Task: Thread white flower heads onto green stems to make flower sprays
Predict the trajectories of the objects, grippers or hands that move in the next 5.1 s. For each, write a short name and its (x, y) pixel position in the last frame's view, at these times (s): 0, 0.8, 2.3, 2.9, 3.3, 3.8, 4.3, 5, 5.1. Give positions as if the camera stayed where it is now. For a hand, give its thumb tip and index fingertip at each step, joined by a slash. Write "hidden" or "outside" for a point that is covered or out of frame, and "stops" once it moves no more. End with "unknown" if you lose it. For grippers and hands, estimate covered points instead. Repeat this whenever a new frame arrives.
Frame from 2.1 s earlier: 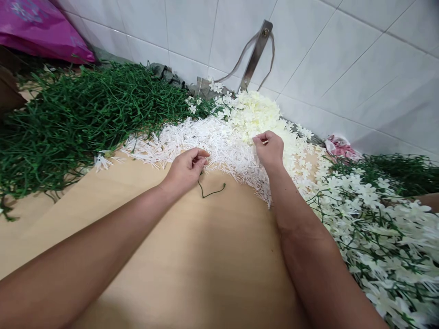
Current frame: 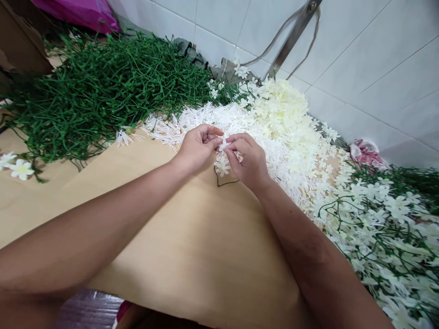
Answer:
forked green stem: (219, 186) (219, 186) (218, 174) (216, 174) (214, 173) (213, 170) (209, 172) (205, 176) (205, 176)
left hand: (222, 140)/(223, 135) (218, 144)/(220, 143) (219, 155)/(220, 155) (221, 155)/(223, 153) (222, 153)/(228, 139) (224, 151)/(228, 147) (221, 154)/(224, 151) (218, 158)/(220, 154) (218, 158)/(220, 153)
right hand: (229, 150)/(227, 154) (229, 157)/(232, 156) (235, 155)/(238, 154) (235, 149)/(240, 150) (232, 149)/(238, 150) (230, 148)/(237, 150) (225, 155)/(230, 155) (221, 159)/(227, 157) (221, 158)/(227, 158)

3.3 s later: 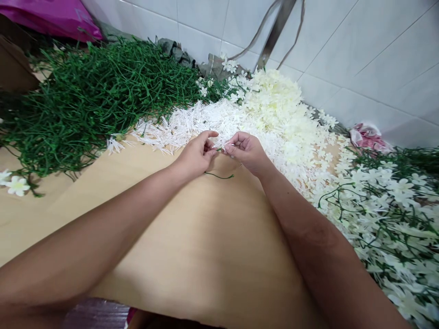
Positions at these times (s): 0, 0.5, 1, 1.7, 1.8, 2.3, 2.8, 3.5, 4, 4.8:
forked green stem: (209, 173) (206, 170) (203, 172) (199, 176) (199, 177) (208, 171) (196, 177) (195, 177) (191, 187) (204, 188)
white spiky flower head: (224, 147) (224, 145) (221, 151) (218, 155) (219, 155) (222, 150) (221, 152) (218, 154) (227, 183) (236, 189)
left hand: (215, 152)/(220, 137) (216, 150)/(220, 145) (214, 153)/(217, 149) (211, 157)/(213, 153) (211, 157)/(212, 152) (216, 148)/(214, 157) (217, 151)/(213, 160) (217, 155)/(210, 162) (224, 181)/(217, 187) (231, 176)/(229, 182)
right hand: (222, 147)/(230, 147) (221, 146)/(229, 147) (217, 153)/(222, 153) (213, 157)/(219, 156) (213, 157)/(219, 156) (218, 149)/(224, 148) (215, 153)/(223, 153) (211, 158)/(220, 156) (237, 153)/(241, 151) (245, 135)/(248, 136)

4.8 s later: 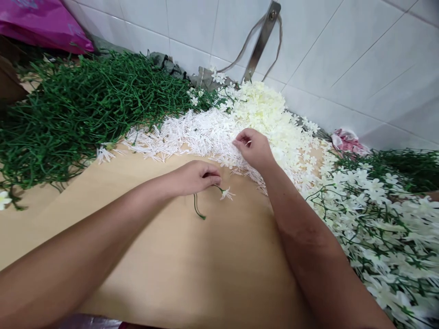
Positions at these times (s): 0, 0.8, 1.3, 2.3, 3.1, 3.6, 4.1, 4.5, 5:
forked green stem: (195, 195) (194, 189) (194, 189) (194, 189) (194, 189) (194, 189) (194, 189) (194, 189) (206, 188)
white spiky flower head: hidden hidden (230, 157) (231, 143) (218, 155) (211, 155) (212, 154) (212, 154) (218, 155)
left hand: (221, 181)/(219, 188) (210, 168)/(214, 171) (212, 166)/(215, 166) (210, 154)/(207, 156) (210, 155)/(207, 156) (210, 155)/(207, 151) (208, 155)/(208, 152) (211, 156)/(209, 152) (186, 214)/(192, 211)
right hand: (234, 142)/(237, 143) (225, 163)/(223, 166) (228, 161)/(227, 162) (221, 144)/(224, 144) (217, 155)/(216, 157) (210, 156)/(212, 156) (208, 155)/(213, 155) (207, 157)/(213, 150) (215, 155)/(219, 155)

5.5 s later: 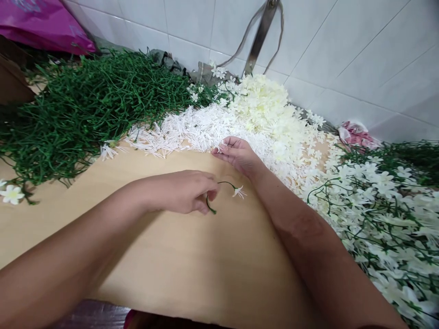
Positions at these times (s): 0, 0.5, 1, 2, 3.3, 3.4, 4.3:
forked green stem: (209, 196) (217, 176) (190, 177) (183, 177) (185, 175) (184, 177) (187, 181)
white spiky flower head: (239, 192) (226, 174) (209, 187) (199, 190) (204, 184) (199, 191) (205, 194)
white spiky flower head: (219, 149) (216, 150) (213, 152) (209, 156) (210, 153) (211, 155) (213, 156)
left hand: (204, 208)/(209, 206) (214, 177)/(211, 179) (212, 153)/(204, 154) (210, 155)/(204, 158) (212, 153)/(204, 160) (214, 155)/(205, 161) (218, 159)/(207, 170)
right hand: (219, 146)/(223, 146) (215, 149)/(219, 149) (213, 151)/(219, 151) (208, 157)/(215, 158) (211, 156)/(216, 155) stops

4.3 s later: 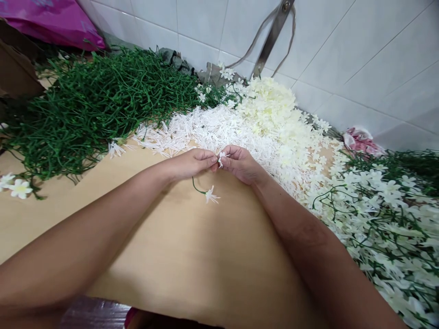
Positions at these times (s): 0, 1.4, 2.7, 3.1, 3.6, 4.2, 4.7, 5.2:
left hand: (227, 161)/(215, 171) (222, 151)/(221, 161) (212, 145)/(208, 143) (209, 145)/(207, 144) (209, 147)/(209, 147) (210, 147)/(208, 146) (210, 150)/(209, 148) (210, 152)/(211, 148)

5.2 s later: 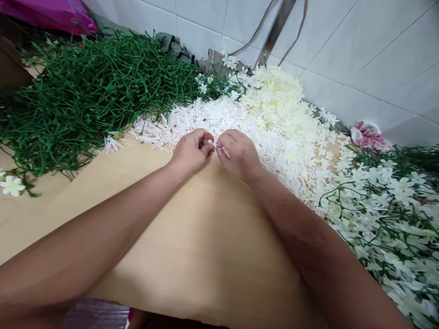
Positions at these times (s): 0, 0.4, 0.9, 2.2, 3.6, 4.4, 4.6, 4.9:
white spiky flower head: (219, 146) (218, 141) (218, 140) (231, 139) (227, 143) (218, 152) (217, 151) (218, 154)
left hand: (212, 147)/(213, 143) (211, 144)/(213, 137) (213, 139)/(211, 141) (160, 115)/(172, 113) (222, 151)/(216, 159) (219, 152)/(209, 161) stops
right hand: (220, 147)/(217, 149) (221, 140)/(223, 142) (220, 135)/(226, 137) (221, 143)/(227, 142) (227, 145)/(228, 144) (214, 153)/(222, 149) (216, 153)/(222, 151) (217, 159)/(224, 154)

